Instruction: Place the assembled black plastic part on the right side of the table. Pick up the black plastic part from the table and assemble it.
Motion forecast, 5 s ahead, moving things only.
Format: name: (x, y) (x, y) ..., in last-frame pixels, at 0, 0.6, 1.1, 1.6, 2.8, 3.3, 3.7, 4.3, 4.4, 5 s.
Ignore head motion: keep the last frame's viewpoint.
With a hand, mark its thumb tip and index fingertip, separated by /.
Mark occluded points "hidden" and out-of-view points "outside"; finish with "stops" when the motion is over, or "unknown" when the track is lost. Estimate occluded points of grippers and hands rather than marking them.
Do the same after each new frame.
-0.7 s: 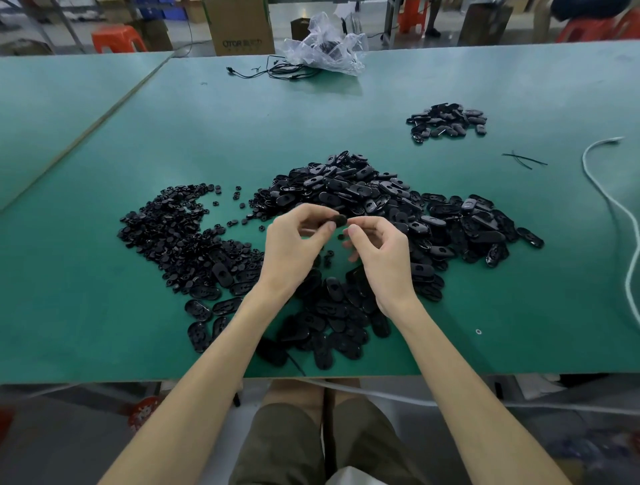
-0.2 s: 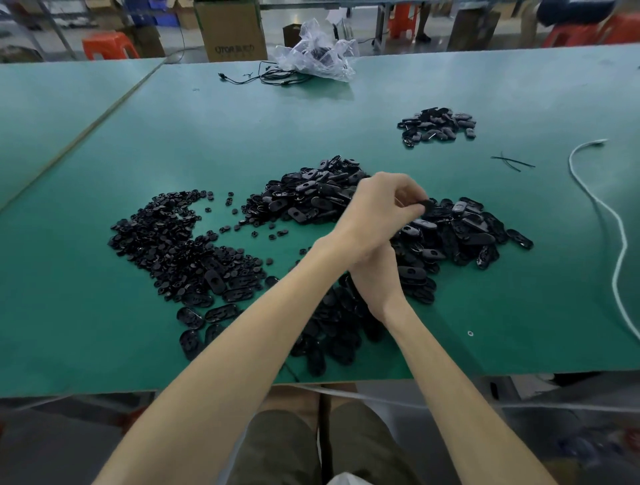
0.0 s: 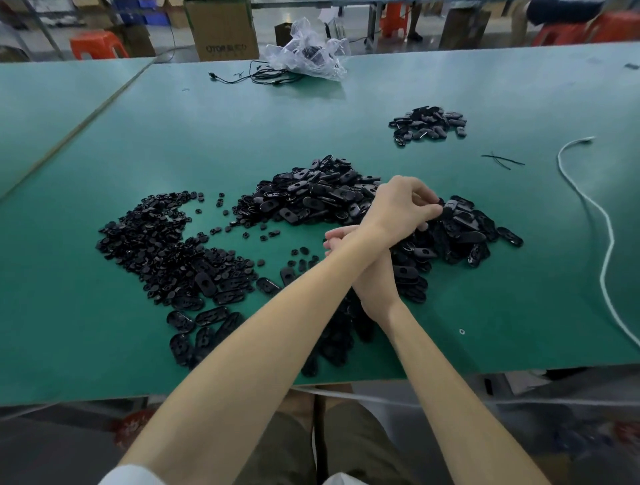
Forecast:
black oval plastic part: hidden hidden hidden (332, 239) (325, 235) (325, 234) (323, 235) (317, 237) (314, 235) (303, 229)
left hand: (434, 207)/(430, 204) (372, 182)/(388, 181) (310, 199)/(318, 195) (299, 254)/(291, 251) (307, 233)/(305, 231) (314, 239)/(312, 233) (315, 239)/(315, 233) (314, 241)/(309, 237) (312, 240)/(302, 230) (304, 229)/(301, 229)
right hand: (349, 243)/(331, 239) (347, 240)/(337, 243) (344, 227)/(333, 228) (344, 223)/(329, 236) (338, 235)/(334, 228) (336, 234)/(332, 228) (332, 237)/(330, 230) (324, 243)/(322, 236) (324, 242)/(323, 236) (326, 238)/(327, 228)

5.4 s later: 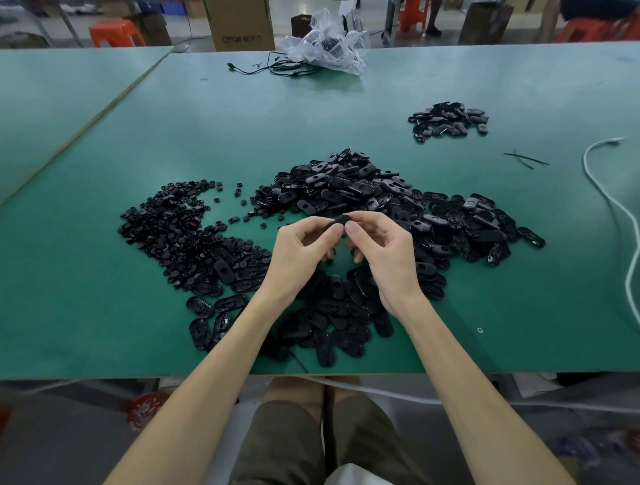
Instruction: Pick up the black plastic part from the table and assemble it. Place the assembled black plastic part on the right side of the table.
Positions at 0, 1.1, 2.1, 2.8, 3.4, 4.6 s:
black oval plastic part: (340, 221) (337, 229) (343, 227) (367, 202) (462, 202) hidden
left hand: (339, 228)/(343, 231) (330, 233)/(339, 235) (336, 233)/(340, 230) (363, 206)/(364, 206) (440, 201)/(451, 197) (315, 239)/(316, 239)
right hand: (349, 227)/(347, 219) (344, 232)/(346, 233) (351, 229)/(352, 230) (357, 230)/(352, 227) (368, 236)/(352, 230) (353, 236)/(350, 228)

